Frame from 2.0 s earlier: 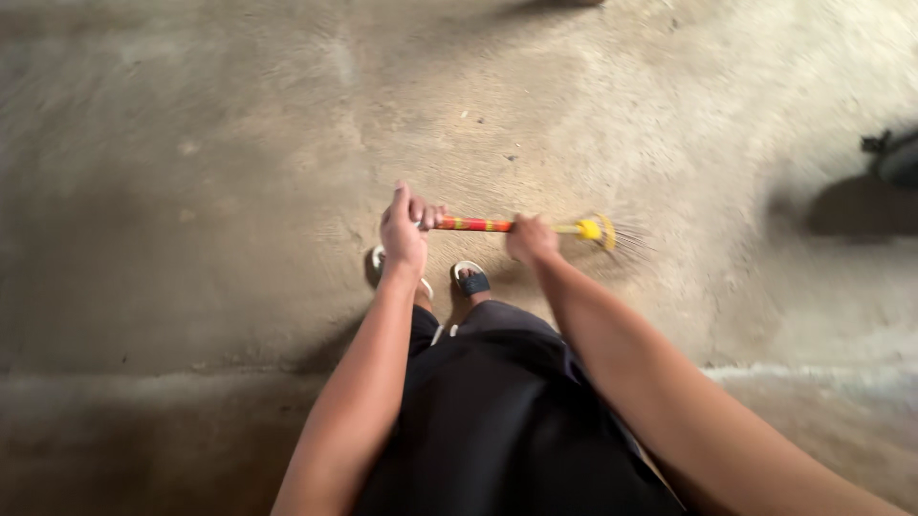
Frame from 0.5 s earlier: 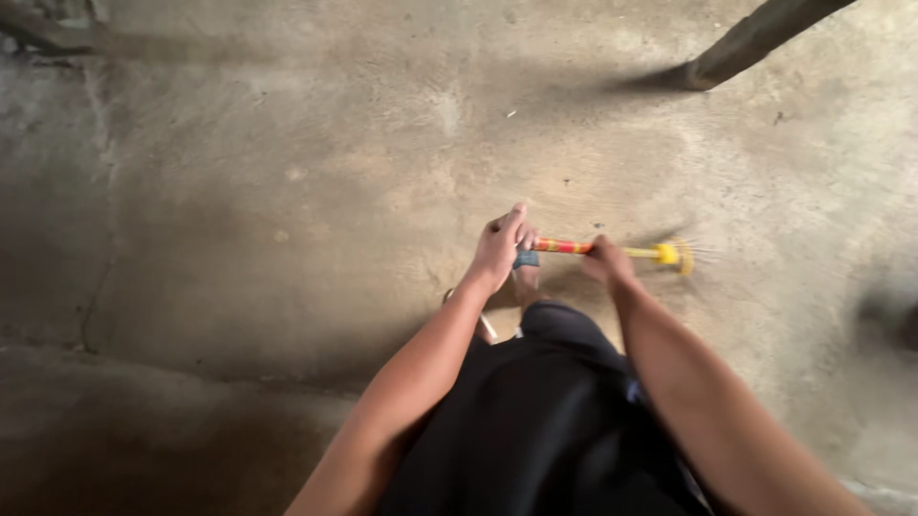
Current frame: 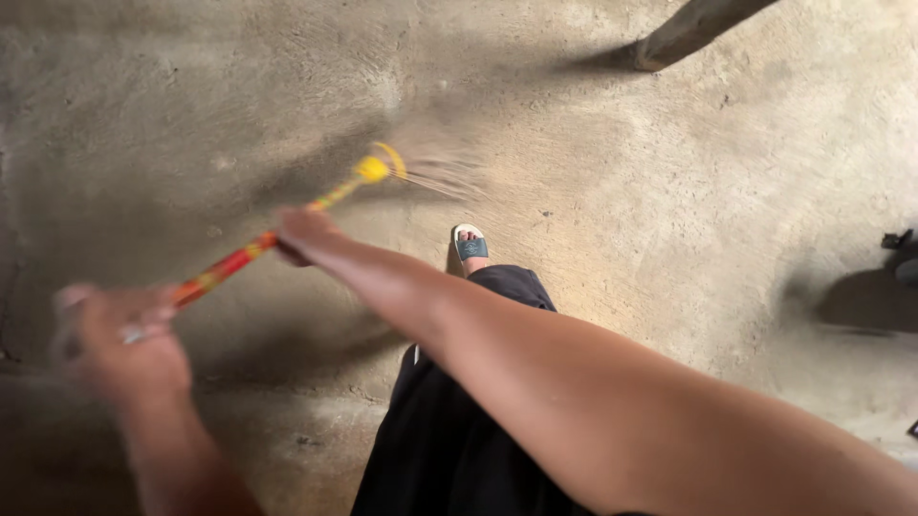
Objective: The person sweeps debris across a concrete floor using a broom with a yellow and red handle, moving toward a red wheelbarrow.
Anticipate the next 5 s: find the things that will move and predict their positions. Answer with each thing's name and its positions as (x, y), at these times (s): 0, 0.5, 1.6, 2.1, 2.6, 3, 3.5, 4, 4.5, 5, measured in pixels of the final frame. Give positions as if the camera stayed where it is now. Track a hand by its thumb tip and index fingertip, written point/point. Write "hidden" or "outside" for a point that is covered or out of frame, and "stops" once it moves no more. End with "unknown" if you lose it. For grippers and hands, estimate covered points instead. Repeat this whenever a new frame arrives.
stick broom with red and yellow handle: (267, 241) (276, 257) (220, 253) (484, 216) (389, 187) (283, 220) (605, 144) (497, 20) outside outside
left hand: (111, 297)/(131, 316) outside/(33, 358) outside/(65, 440) (321, 182)/(337, 217) (265, 204)/(287, 235) outside/(92, 416) (504, 85)/(500, 120) outside outside outside
right hand: (292, 247)/(295, 244) (308, 264)/(316, 254) (236, 244)/(239, 221) (482, 227)/(497, 220) (395, 180)/(399, 185) (294, 220)/(301, 202) (590, 154)/(602, 155) (492, 48)/(492, 40) outside (670, 37)/(673, 26)

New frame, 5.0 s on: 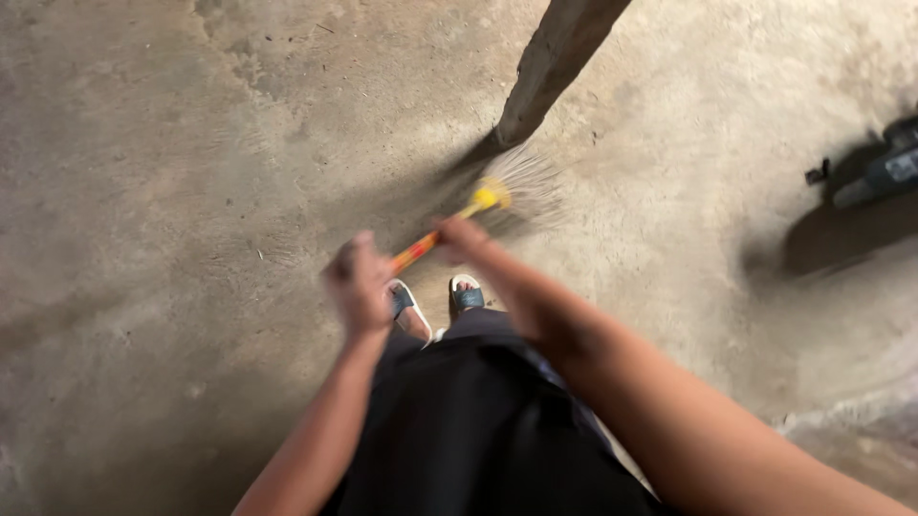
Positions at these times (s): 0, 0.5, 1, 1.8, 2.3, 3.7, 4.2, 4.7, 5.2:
stick broom with red and yellow handle: (430, 241) (318, 315) (246, 355) (111, 385) (165, 371) (83, 323) (150, 171) (110, 137) (74, 123)
left hand: (370, 242)/(372, 262) (72, 476)/(137, 467) (87, 452)/(131, 457) outside outside outside (5, 198)/(14, 205) outside outside
right hand: (437, 250)/(438, 239) (338, 305)/(346, 298) (281, 343)/(283, 343) (165, 366)/(175, 357) (218, 359)/(218, 348) (170, 308)/(175, 302) (191, 188)/(193, 187) (157, 156)/(171, 158) (121, 150)/(123, 144)

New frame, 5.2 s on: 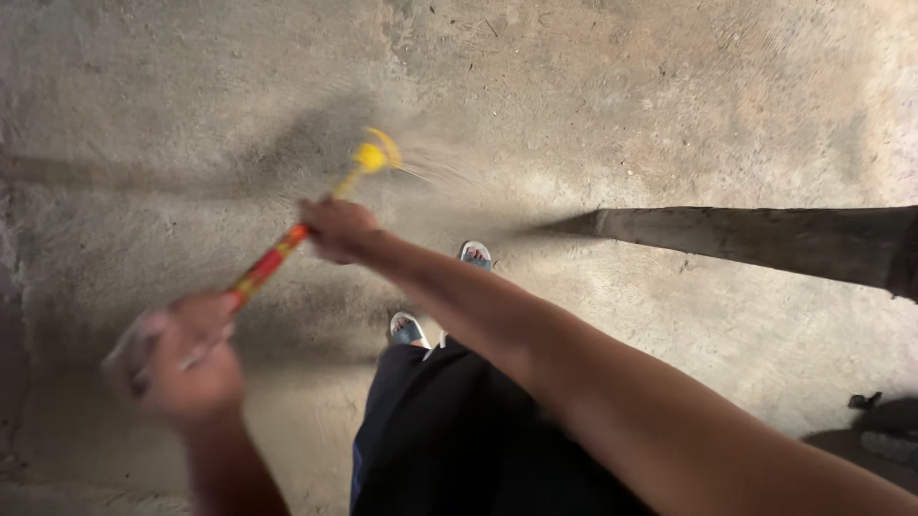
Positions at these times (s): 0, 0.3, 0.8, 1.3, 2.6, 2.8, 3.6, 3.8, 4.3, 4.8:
stick broom with red and yellow handle: (296, 235) (298, 238) (633, 151) (425, 161) (219, 60) (262, 60) (198, 10) outside (794, 11) outside
left hand: (196, 306)/(186, 310) (43, 414)/(124, 435) (580, 115)/(571, 152) (381, 160)/(386, 163) (17, 31)/(21, 38) outside outside outside outside outside
right hand: (308, 230)/(310, 217) (307, 231)/(302, 210) (631, 150)/(636, 147) (424, 171)/(426, 164) (220, 93)/(249, 84) (277, 94)/(301, 99) (225, 55)/(244, 41) outside (741, 57)/(759, 55) (490, 48)/(490, 39)

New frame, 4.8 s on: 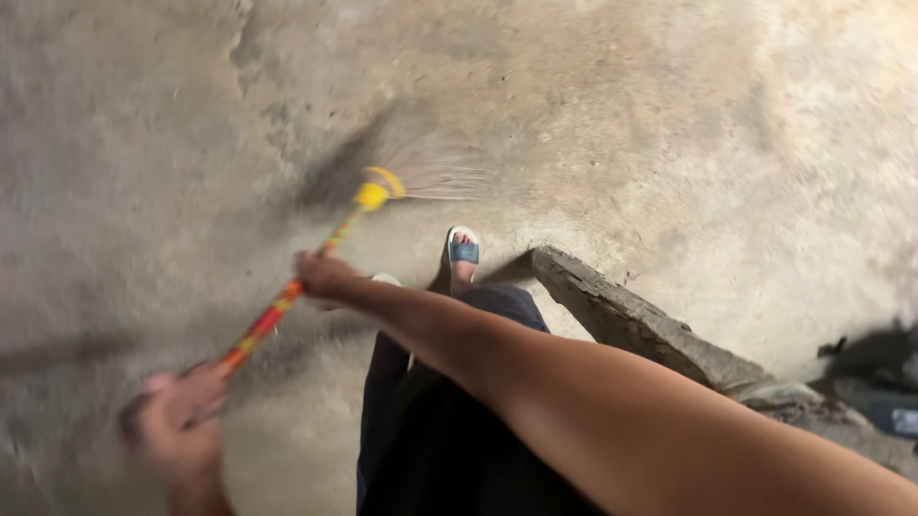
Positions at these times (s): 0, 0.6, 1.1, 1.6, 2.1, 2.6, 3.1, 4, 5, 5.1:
stick broom with red and yellow handle: (293, 291) (254, 310) (501, 185) (148, 345) (89, 265) (528, 6) (331, 137) (445, 54) (126, 227) (172, 176)
left hand: (214, 379)/(217, 377) outside/(27, 482) (440, 162)/(443, 203) (3, 438)/outside outside outside (240, 179)/(260, 179) (317, 34)/(344, 56) outside/(9, 377) outside
right hand: (312, 289)/(311, 279) (278, 300)/(279, 274) (508, 179)/(513, 173) (184, 295)/(204, 319) (152, 262)/(146, 232) (532, 44)/(539, 47) (348, 146)/(357, 148) (466, 81)/(468, 85) (177, 234)/(173, 218) (218, 184)/(226, 175)

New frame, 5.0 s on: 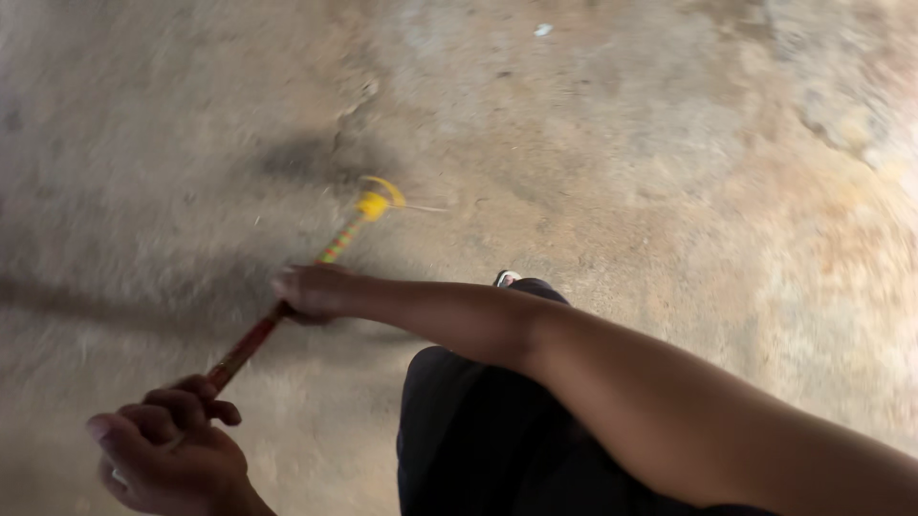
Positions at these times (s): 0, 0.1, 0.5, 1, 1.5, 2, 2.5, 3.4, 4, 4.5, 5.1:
stick broom with red and yellow handle: (274, 317) (323, 288) (571, 192) (513, 137) (398, 146) (583, 88) (519, 86) (601, 31) (575, 26) outside outside
left hand: (100, 427)/(173, 446) (136, 337)/(191, 362) (507, 134)/(500, 165) (460, 99)/(475, 116) (338, 175)/(391, 205) (516, 25)/(531, 48) (488, 30)/(509, 54) outside outside outside outside
right hand: (286, 315)/(288, 298) (337, 287)/(344, 280) (562, 206)/(561, 208) (500, 155)/(511, 167) (385, 165)/(384, 158) (569, 120)/(575, 124) (501, 107)/(506, 115) (580, 69)/(589, 77) (564, 53)/(562, 69) outside outside

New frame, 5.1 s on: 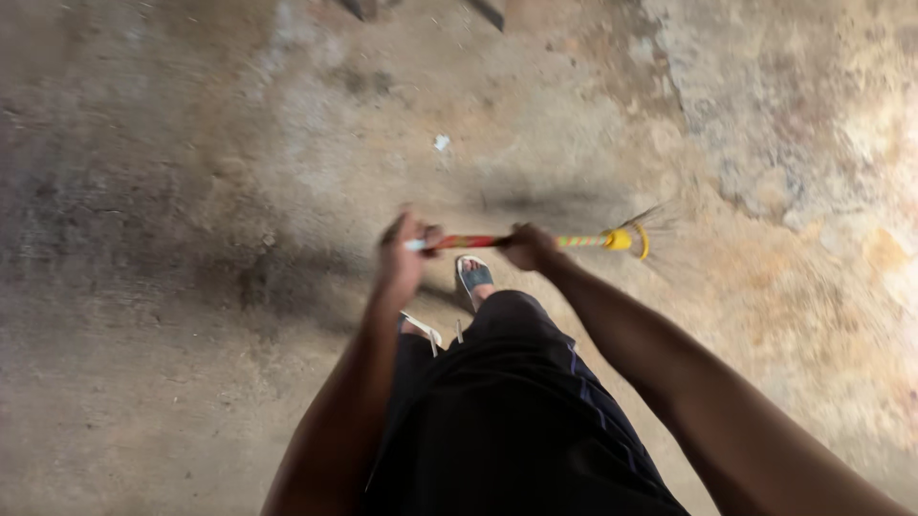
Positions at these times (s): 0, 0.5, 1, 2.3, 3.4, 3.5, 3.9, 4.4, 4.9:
stick broom with red and yellow handle: (496, 241) (378, 251) (291, 348) (139, 297) (183, 242) (130, 261) (137, 235) (426, 80) (362, 18)
left hand: (404, 210)/(419, 231) (285, 279)/(317, 279) outside/(162, 496) outside/(32, 393) (41, 276)/(87, 279) outside/(11, 324) outside (306, 36)/(330, 51) outside
right hand: (497, 248)/(501, 241) (369, 244)/(380, 262) (294, 350)/(309, 335) (157, 308)/(171, 302) (200, 244)/(211, 250) (161, 266)/(175, 272) (182, 259)/(207, 243) (435, 109)/(455, 106) (363, 31)/(379, 53)

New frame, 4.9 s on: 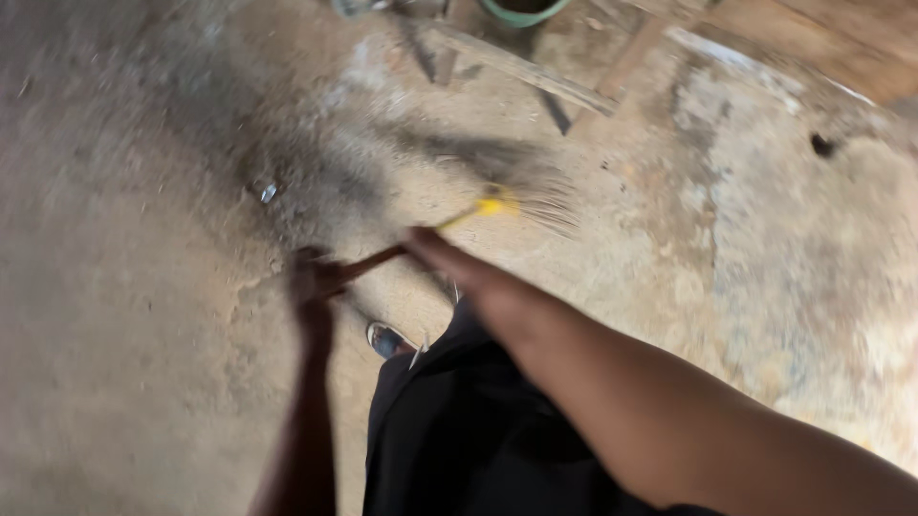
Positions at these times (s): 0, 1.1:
stick broom with red and yellow handle: (399, 249) (424, 153)
left hand: (305, 264)/(320, 249) (334, 131)/(354, 137)
right hand: (402, 233)/(411, 252) (422, 153)/(430, 158)

